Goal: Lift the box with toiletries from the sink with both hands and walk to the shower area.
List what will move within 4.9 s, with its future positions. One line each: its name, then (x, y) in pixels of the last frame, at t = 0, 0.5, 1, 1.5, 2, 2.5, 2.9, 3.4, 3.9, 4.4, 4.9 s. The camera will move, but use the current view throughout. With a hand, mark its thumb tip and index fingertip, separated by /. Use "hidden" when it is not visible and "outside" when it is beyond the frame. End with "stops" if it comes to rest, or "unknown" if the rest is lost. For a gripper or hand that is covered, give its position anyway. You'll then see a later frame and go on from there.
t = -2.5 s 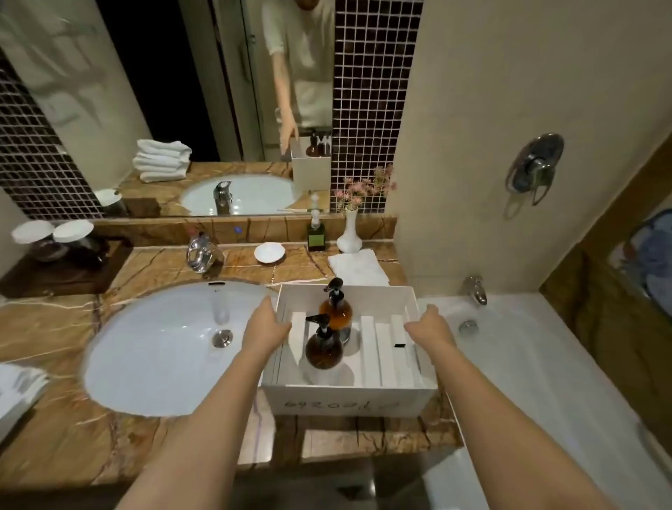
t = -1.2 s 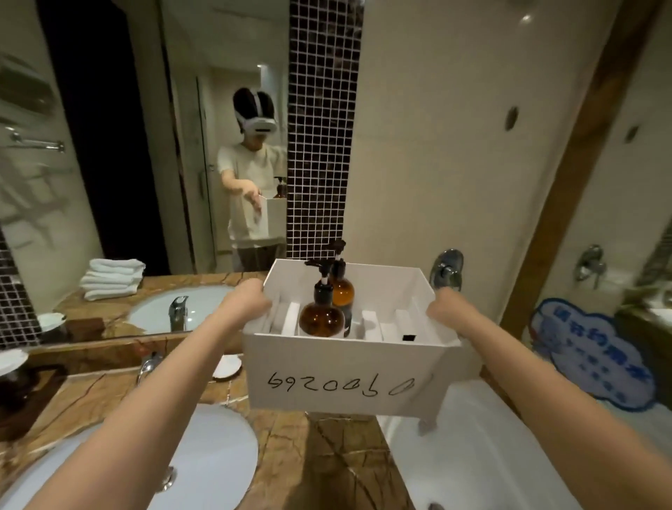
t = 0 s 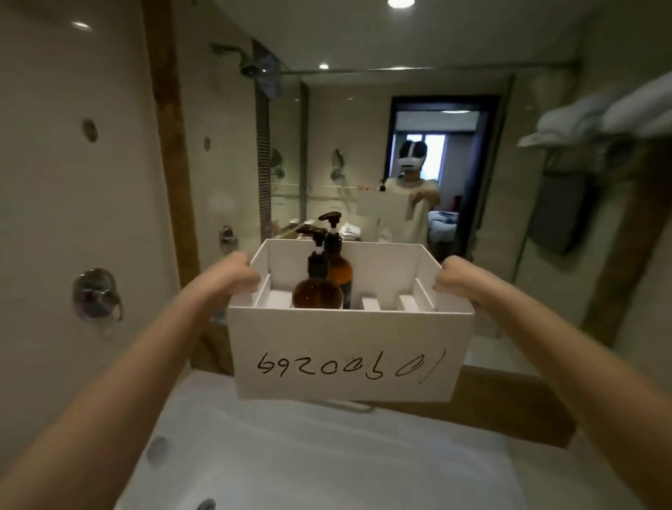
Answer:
white plastic box with handwritten numbers: (349, 321) (608, 381) hidden hidden hidden hidden hidden hidden hidden hidden hidden
amber pump bottle with white label: (317, 294) (568, 330) outside hidden hidden hidden hidden hidden hidden hidden hidden
amber pump bottle with black label: (338, 273) (610, 310) hidden hidden hidden hidden hidden hidden hidden hidden hidden
left hand: (254, 284)/(256, 282) (485, 292)/(486, 289) outside unknown
right hand: (440, 286)/(437, 291) outside unknown

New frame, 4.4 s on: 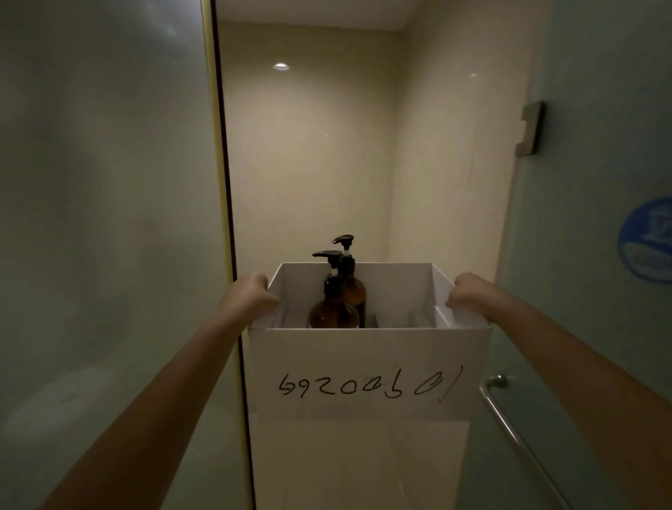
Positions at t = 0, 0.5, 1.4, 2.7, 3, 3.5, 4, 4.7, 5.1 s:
white plastic box with handwritten numbers: (365, 342) (362, 299) (342, 264) (241, 240) (232, 240) (225, 269) (222, 325) (223, 398) (227, 422)
amber pump bottle with white label: (333, 315) (342, 281) (326, 258) (212, 251) (196, 261) (189, 303) (190, 364) (194, 438) (203, 465)
amber pump bottle with black label: (352, 292) (354, 266) (335, 247) (213, 240) (193, 250) (182, 292) (182, 352) (186, 426) (193, 454)
left hand: (264, 307)/(263, 305) (296, 274)/(297, 271) (292, 255)/(295, 254) (188, 253)/(190, 251) (176, 265)/(177, 264) (171, 311)/(175, 309) (172, 377)/(178, 374) (178, 458)/(180, 457) (188, 485)/(189, 483)
right hand: (449, 304)/(452, 303) (422, 274)/(426, 275) (380, 248)/(379, 251) (243, 235)/(240, 237) (216, 242)/(213, 246) (200, 279)/(195, 283) (200, 333)/(195, 337) (202, 398)/(199, 402) (208, 424)/(206, 428)

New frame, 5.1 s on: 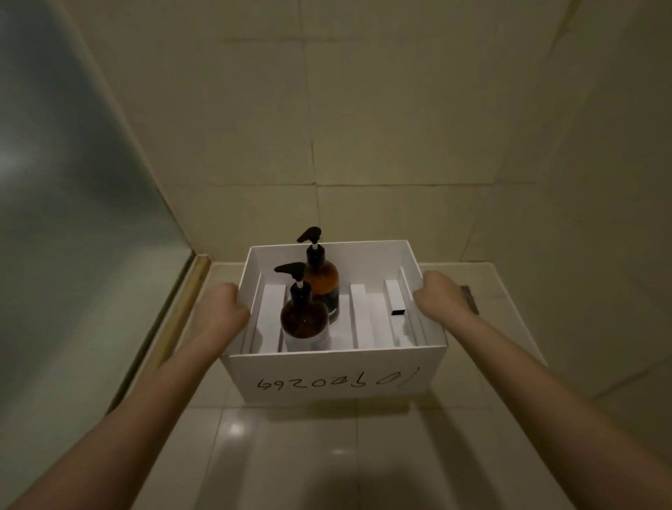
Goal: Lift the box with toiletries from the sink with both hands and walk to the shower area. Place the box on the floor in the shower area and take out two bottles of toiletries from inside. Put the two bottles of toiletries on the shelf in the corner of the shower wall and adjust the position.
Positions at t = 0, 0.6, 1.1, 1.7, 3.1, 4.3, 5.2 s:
white plastic box with handwritten numbers: (333, 323) (325, 389) (325, 388) (319, 371) (319, 371) hidden hidden
amber pump bottle with white label: (304, 321) (308, 381) (310, 392) (309, 394) (269, 257) hidden hidden
amber pump bottle with black label: (322, 284) (321, 344) (321, 353) (320, 351) (375, 245) hidden hidden
left hand: (239, 303)/(243, 304) (253, 366)/(257, 365) (259, 378)/(263, 379) (310, 410)/(304, 358) (284, 261)/(273, 222) unknown
right hand: (424, 289)/(419, 292) (407, 355)/(406, 354) (402, 366)/(402, 369) (324, 366)/(326, 331) (362, 255)/(376, 206) unknown

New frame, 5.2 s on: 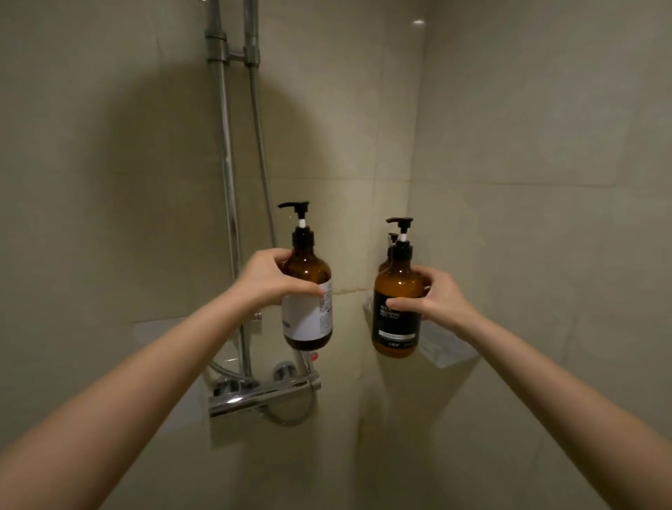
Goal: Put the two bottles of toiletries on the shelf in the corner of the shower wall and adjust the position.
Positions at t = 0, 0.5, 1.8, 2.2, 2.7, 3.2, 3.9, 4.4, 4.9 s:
amber pump bottle with white label: (307, 295) (383, 265) (410, 291) (413, 293) (405, 288) stops
amber pump bottle with black label: (398, 305) (450, 281) (443, 307) (440, 306) (438, 306) (440, 307) (446, 307) stops
left hand: (324, 290)/(314, 265) (401, 262)/(392, 243) (420, 291)/(418, 277) (422, 294)/(420, 276) (412, 287)/(407, 267) (438, 326)/(436, 311) stops
right hand: (385, 302)/(397, 271) (438, 279)/(458, 255) (433, 306)/(465, 291) (430, 306)/(462, 290) (443, 283)/(477, 270) (454, 249)/(457, 249) (454, 255)/(456, 250) (462, 256)/(456, 248) (463, 257)/(456, 248)

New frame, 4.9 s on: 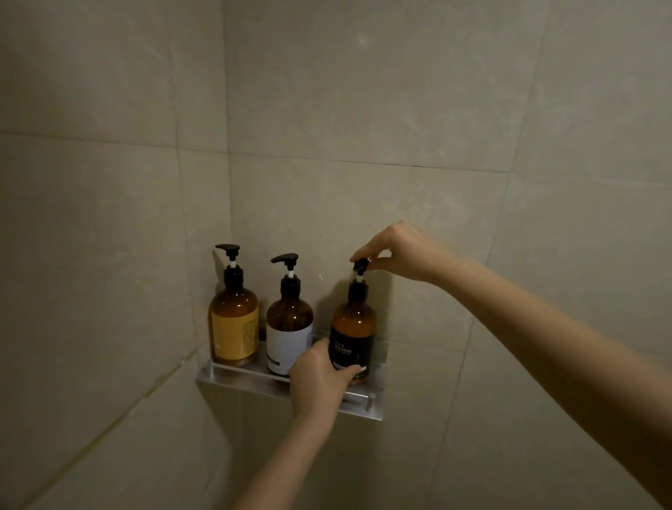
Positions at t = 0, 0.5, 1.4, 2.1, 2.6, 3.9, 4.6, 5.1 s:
amber pump bottle with white label: (290, 329) (290, 329) (290, 329) (293, 331) (303, 329) (309, 327) (306, 326) (303, 330)
left hand: (361, 365)/(343, 346) (366, 366)/(344, 347) (315, 347)/(296, 328) (305, 363)/(285, 342) (314, 363)/(279, 332) (307, 355)/(294, 317) (309, 353)/(303, 321) (269, 338)/(259, 320)
right hand: (366, 266)/(350, 254) (371, 268)/(354, 257) (366, 230)/(346, 219) (297, 262)/(285, 251) (305, 260)/(295, 252) (318, 258)/(303, 248) (317, 257)/(301, 247) (296, 219)/(273, 203)

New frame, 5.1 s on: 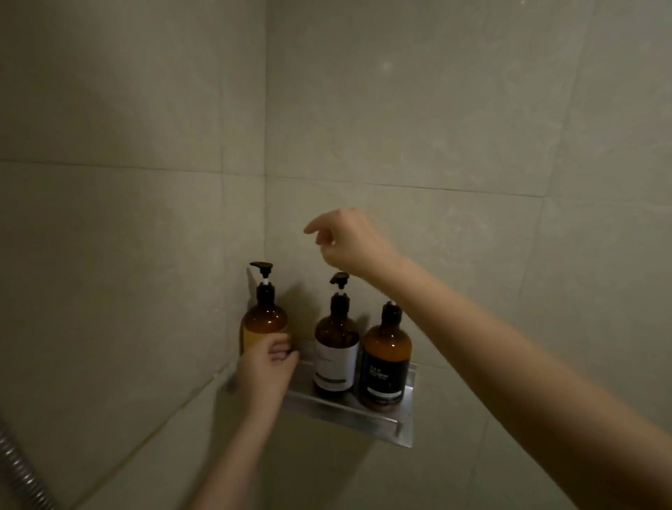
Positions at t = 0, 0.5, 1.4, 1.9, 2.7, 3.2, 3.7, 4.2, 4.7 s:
amber pump bottle with yellow label: (265, 329) (265, 330) (279, 335) (282, 336) (286, 339) stops
left hand: (296, 355)/(286, 336) (261, 326)/(259, 316) (279, 354)/(261, 318) (288, 353)/(260, 317) (290, 362)/(265, 318) (289, 359)/(270, 319) (287, 359)/(273, 319) (287, 358)/(274, 319) (291, 355)/(277, 318)
right hand: (328, 239)/(305, 224) (259, 267)/(273, 267) (388, 234)/(379, 213) (376, 378)/(394, 345) (375, 373)/(386, 342) (373, 372)/(386, 341) (369, 374)/(391, 343) (368, 372)/(397, 339) (377, 368)/(391, 327)

